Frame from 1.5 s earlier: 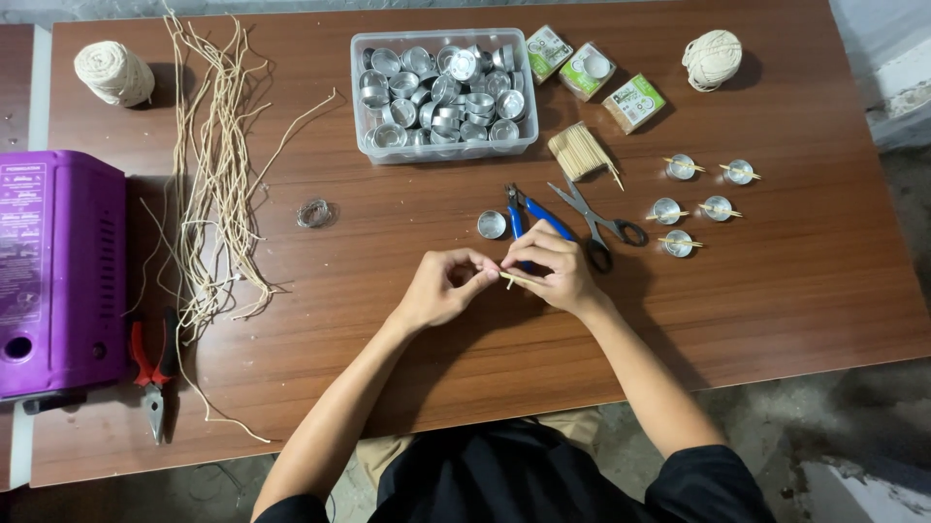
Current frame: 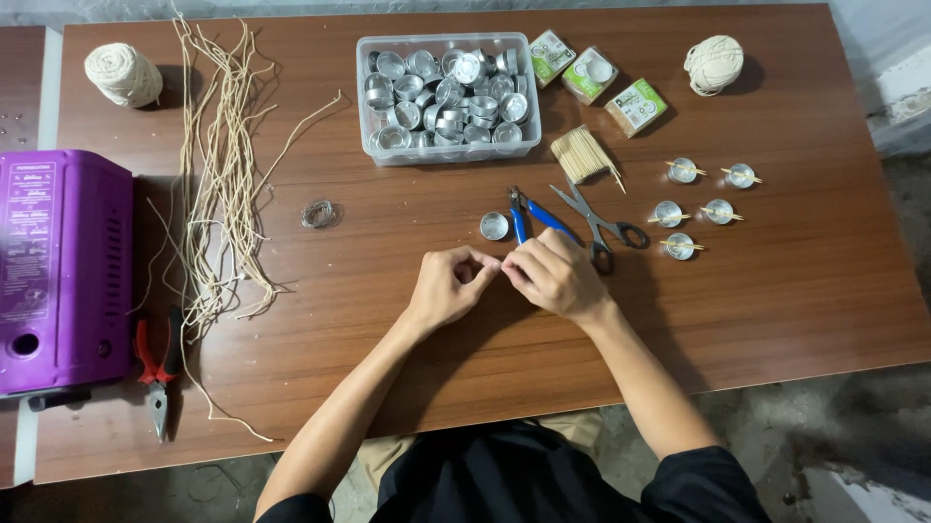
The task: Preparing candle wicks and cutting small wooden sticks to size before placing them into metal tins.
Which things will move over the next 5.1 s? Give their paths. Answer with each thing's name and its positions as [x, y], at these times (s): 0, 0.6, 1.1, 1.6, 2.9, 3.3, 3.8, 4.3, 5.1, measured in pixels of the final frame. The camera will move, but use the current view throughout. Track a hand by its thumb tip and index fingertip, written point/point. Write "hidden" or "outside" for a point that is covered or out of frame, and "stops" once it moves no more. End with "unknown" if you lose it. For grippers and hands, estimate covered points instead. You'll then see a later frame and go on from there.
thin wooden sticks with a short wick: hidden [516, 251] [504, 237] [516, 255] [523, 266] [525, 267] [522, 266] [526, 269] hidden
left hand: [493, 269]/[492, 265] [493, 255]/[495, 258] [483, 248]/[484, 249] [495, 259]/[497, 260] [499, 272]/[501, 267] stops
right hand: [504, 262]/[509, 267] [504, 267]/[505, 263] [504, 261]/[507, 251] [501, 264]/[501, 268] [537, 260]/[508, 274] [512, 270]/[504, 267] stops

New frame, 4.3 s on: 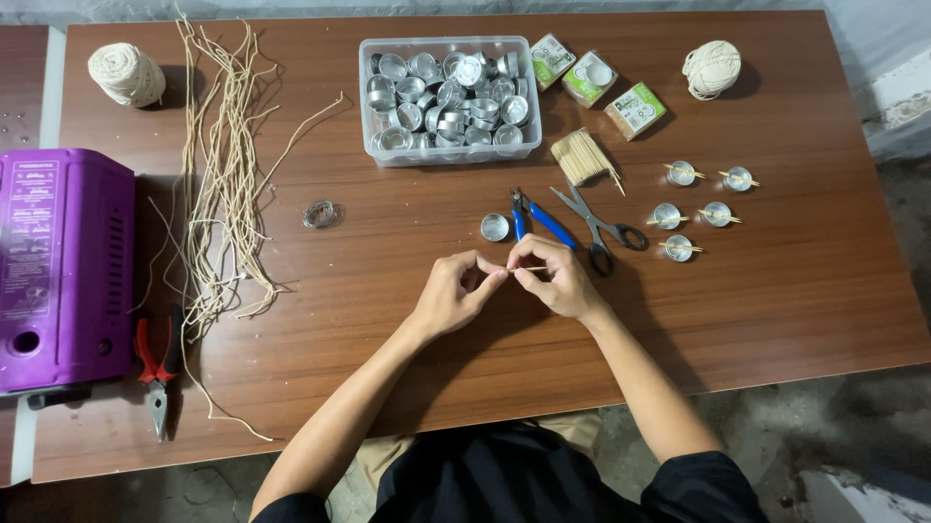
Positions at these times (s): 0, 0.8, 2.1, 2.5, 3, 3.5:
thin wooden sticks with a short wick: [527, 269] hidden [505, 256] [505, 261] stops
left hand: [502, 277]/[501, 271] [503, 270]/[501, 270] [484, 255]/[485, 252] [488, 262]/[489, 260] stops

